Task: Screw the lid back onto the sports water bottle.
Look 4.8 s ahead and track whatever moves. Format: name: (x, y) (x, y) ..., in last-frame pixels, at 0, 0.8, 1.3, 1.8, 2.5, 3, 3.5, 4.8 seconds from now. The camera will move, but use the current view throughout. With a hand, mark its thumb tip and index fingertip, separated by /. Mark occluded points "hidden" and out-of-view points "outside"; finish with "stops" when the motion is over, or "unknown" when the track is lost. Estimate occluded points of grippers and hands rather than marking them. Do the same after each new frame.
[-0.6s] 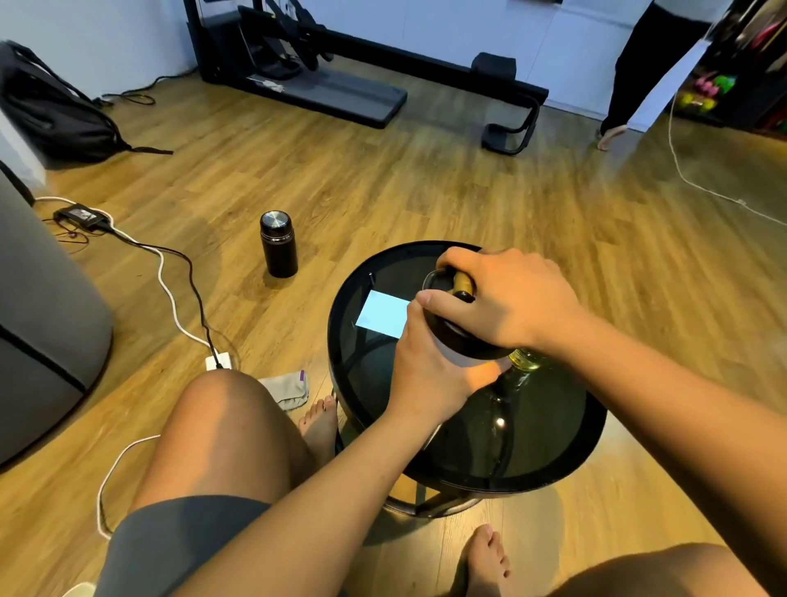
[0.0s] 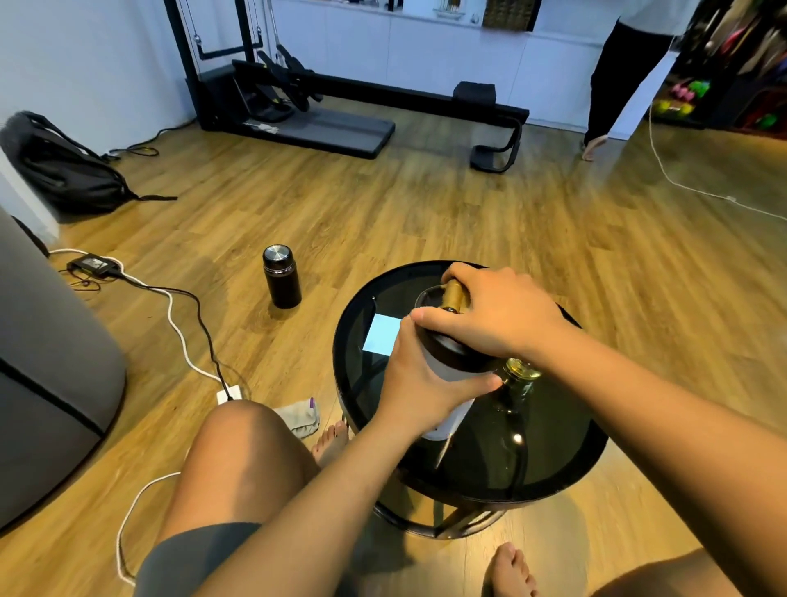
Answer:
black bottle lid with gold flip cap: (457, 325) (471, 330) (477, 323) (478, 323) (480, 322) (480, 320) (465, 325) (470, 307)
white sports bottle with black lettering: (445, 391) (454, 392) (456, 390) (460, 391) (460, 394) (461, 396) (453, 393) (456, 381)
left hand: (496, 383)/(438, 320) (498, 388)/(461, 317) (506, 375)/(449, 316) (509, 381)/(451, 318) (506, 383)/(445, 324) (503, 391)/(464, 336) (485, 387)/(464, 310) (492, 360)/(472, 330)
right hand: (411, 310)/(441, 286) (439, 304)/(432, 288) (470, 325)/(499, 278) (475, 348)/(497, 282) (446, 329)/(474, 265) (435, 324)/(448, 294) (440, 359)/(422, 290) (427, 308)/(452, 276)

